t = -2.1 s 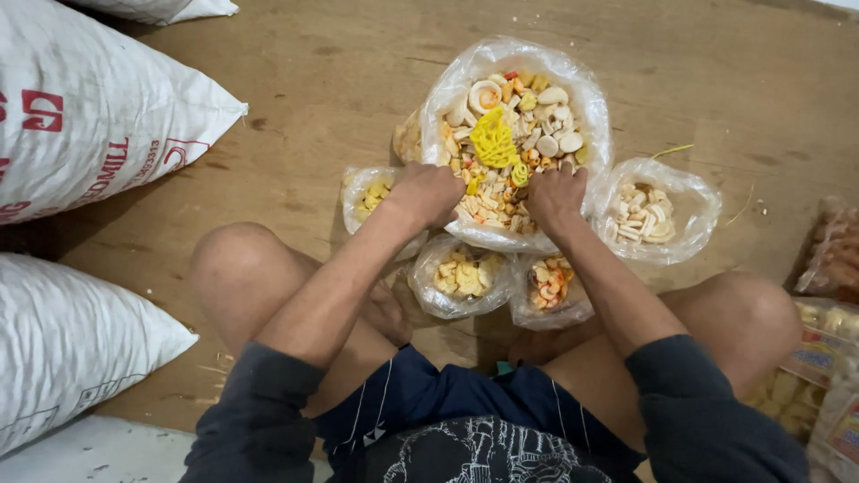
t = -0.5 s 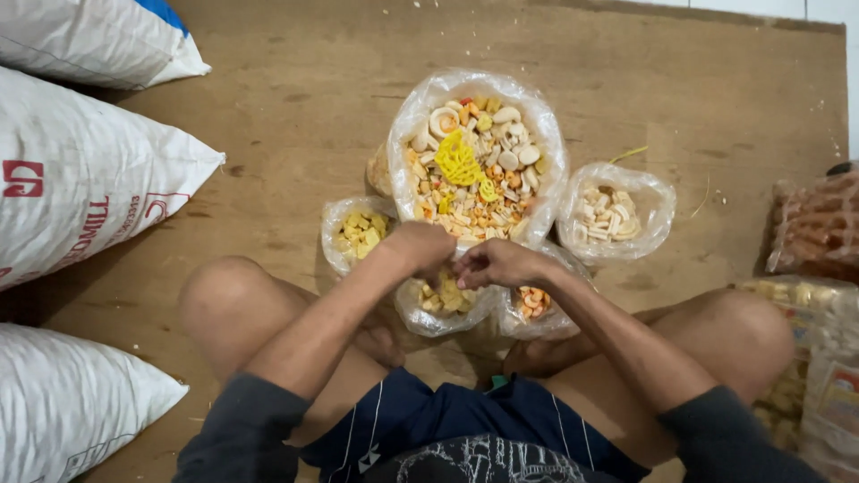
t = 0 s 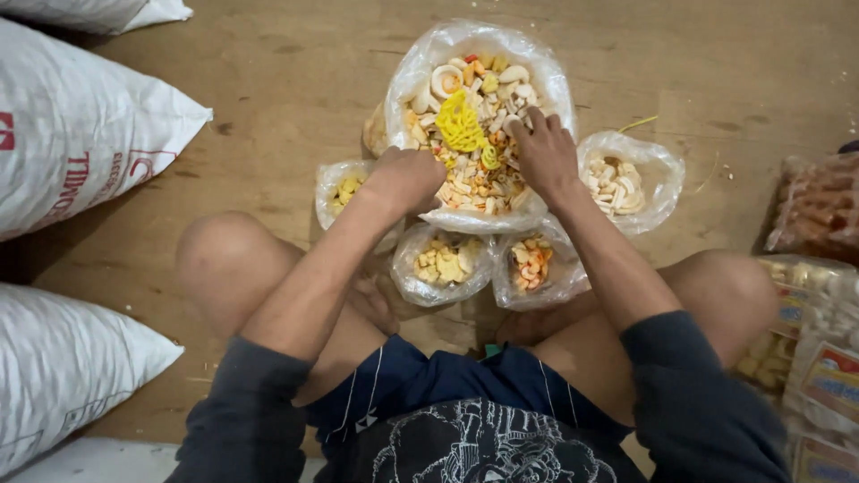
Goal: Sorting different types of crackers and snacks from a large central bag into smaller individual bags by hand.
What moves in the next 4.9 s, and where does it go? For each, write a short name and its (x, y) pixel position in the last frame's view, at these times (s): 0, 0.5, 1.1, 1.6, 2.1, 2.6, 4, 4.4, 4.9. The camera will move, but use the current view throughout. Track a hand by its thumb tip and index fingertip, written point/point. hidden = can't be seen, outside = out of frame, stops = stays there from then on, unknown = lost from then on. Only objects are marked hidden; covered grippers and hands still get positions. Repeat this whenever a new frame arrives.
oval white cracker: hidden hidden (493, 148) (623, 158) hidden hidden hidden hidden hidden
left hand: (435, 208)/(427, 190) (432, 201)/(425, 186) (484, 153)/(478, 151) (487, 171)/(478, 163) (473, 173)/(466, 165) (482, 144)/(479, 139) (444, 159)/(446, 164) (438, 159)/(442, 164) (487, 199)/(477, 200)
right hand: (520, 146)/(513, 125) (512, 146)/(513, 122) (490, 161)/(491, 151) (622, 166)/(625, 156) (536, 130)/(544, 121) (519, 145)/(520, 133) (566, 196)/(566, 181) (539, 195)/(540, 181) (487, 208)/(485, 189)

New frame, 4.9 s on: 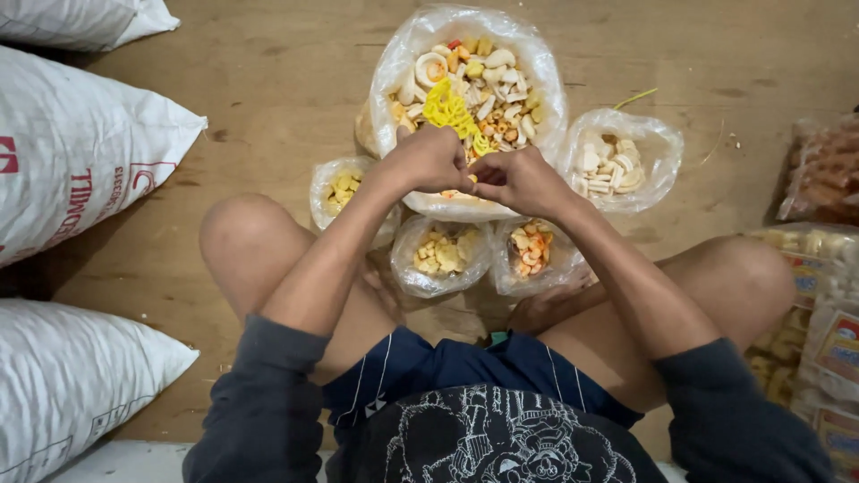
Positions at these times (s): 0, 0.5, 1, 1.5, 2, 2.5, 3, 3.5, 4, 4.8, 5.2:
left hand: (472, 185)/(462, 186) (432, 171)/(408, 154) (431, 175)/(420, 152) (456, 174)/(450, 164) (448, 237)/(441, 215) (427, 201)/(424, 185) (452, 162)/(452, 159) (441, 206)/(441, 195) (435, 197)/(435, 183) (444, 156)/(440, 153) (449, 163)/(443, 154)
right hand: (472, 193)/(469, 175) (485, 185)/(480, 176) (479, 184)/(488, 176) (468, 165)/(463, 168) (471, 171)/(470, 158) (480, 179)/(484, 168) (462, 157)/(465, 156) (472, 172)/(477, 168) (485, 185)/(490, 182) (629, 158)/(628, 139) (541, 146)/(541, 133)

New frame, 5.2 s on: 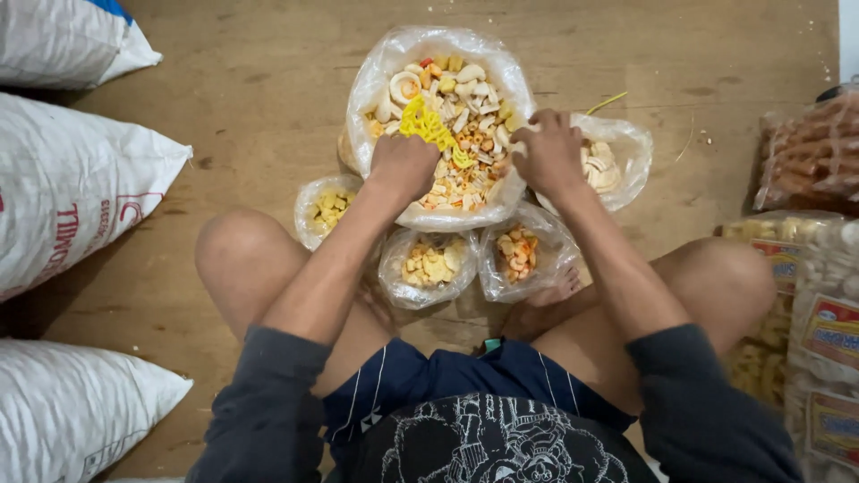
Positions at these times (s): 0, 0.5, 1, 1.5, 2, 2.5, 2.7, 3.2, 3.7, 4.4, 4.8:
yellow lattice cracker: (425, 123) (425, 123) (425, 123) (425, 123) (425, 123) (446, 136) (465, 142) (451, 146) stops
curved white cracker: hidden hidden (464, 147) (529, 146) hidden hidden hidden hidden hidden hidden hidden
left hand: (427, 178)/(421, 170) (413, 182)/(405, 170) (435, 167)/(435, 140) (437, 155)/(440, 137) (406, 141)/(398, 128) (420, 147)/(414, 142) (439, 147)/(451, 139) (404, 141)/(409, 132) (409, 158)/(411, 152) (449, 178)/(440, 166) (427, 249)/(424, 232)
right hand: (515, 157)/(513, 144) (503, 146)/(510, 136) (480, 152)/(477, 138) (530, 159)/(530, 140) (565, 155)/(569, 139) (513, 177)/(509, 166) (487, 191)/(488, 187) (471, 187)/(477, 186) (472, 190)/(480, 185) (454, 164)/(451, 168) (485, 179)/(486, 174)

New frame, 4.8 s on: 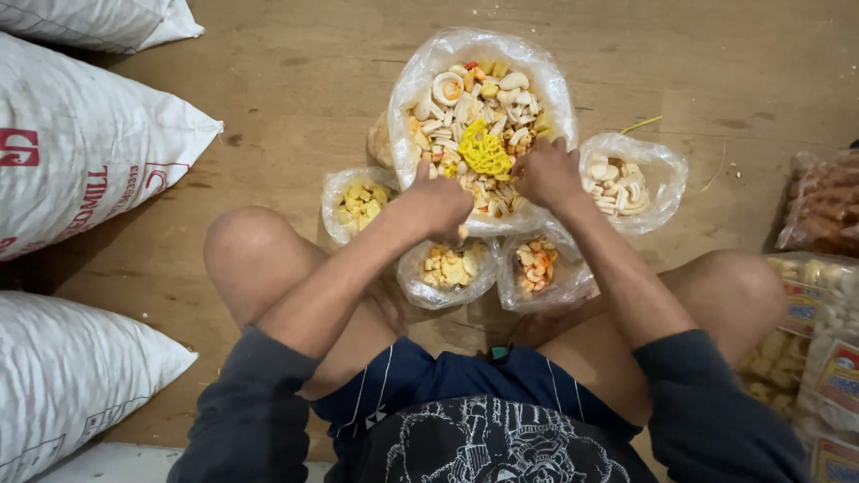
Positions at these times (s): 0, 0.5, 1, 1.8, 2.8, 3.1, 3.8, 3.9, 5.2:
left hand: (453, 249)/(450, 231) (444, 231)/(441, 210) (456, 184)/(453, 171) (455, 251)/(453, 222) (431, 207)/(438, 196) (421, 179)/(427, 177) (445, 155)/(450, 153) (444, 158)/(448, 155) (439, 151)/(445, 149)
right hand: (514, 185)/(516, 181) (509, 185)/(515, 185) (479, 173)/(484, 182) (471, 195)/(462, 183) (453, 205)/(453, 194) (466, 197)/(475, 188) (620, 178)/(629, 173) (605, 186)/(613, 177) (513, 215)/(511, 208)

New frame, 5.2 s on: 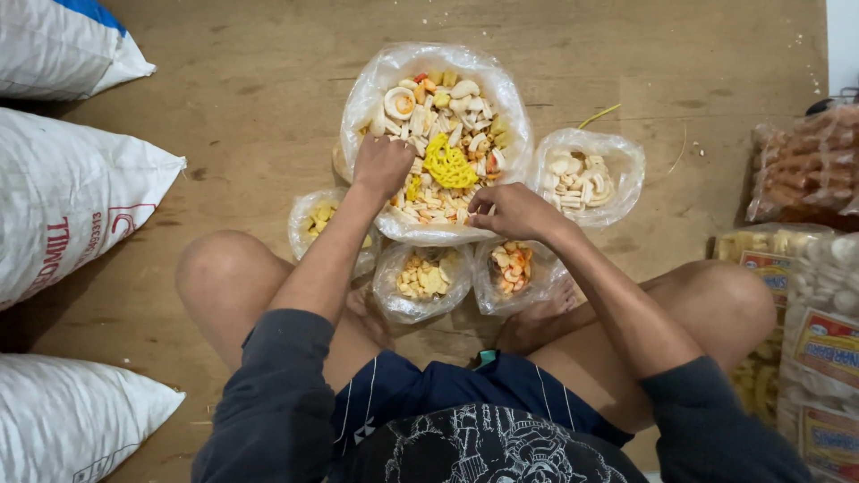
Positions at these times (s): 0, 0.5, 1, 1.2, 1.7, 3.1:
small white cracker strip: hidden (477, 214) (475, 183) (508, 177) hidden hidden
left hand: (399, 164)/(406, 161) (402, 166)/(402, 165) (461, 186)/(461, 185) (420, 166)/(419, 164) (397, 168)/(401, 170) (427, 180)/(415, 175)
right hand: (472, 223)/(472, 215) (471, 224)/(468, 213) (476, 190)/(475, 177) (520, 188)/(524, 181) (543, 188)/(548, 176) (572, 189)/(577, 178)

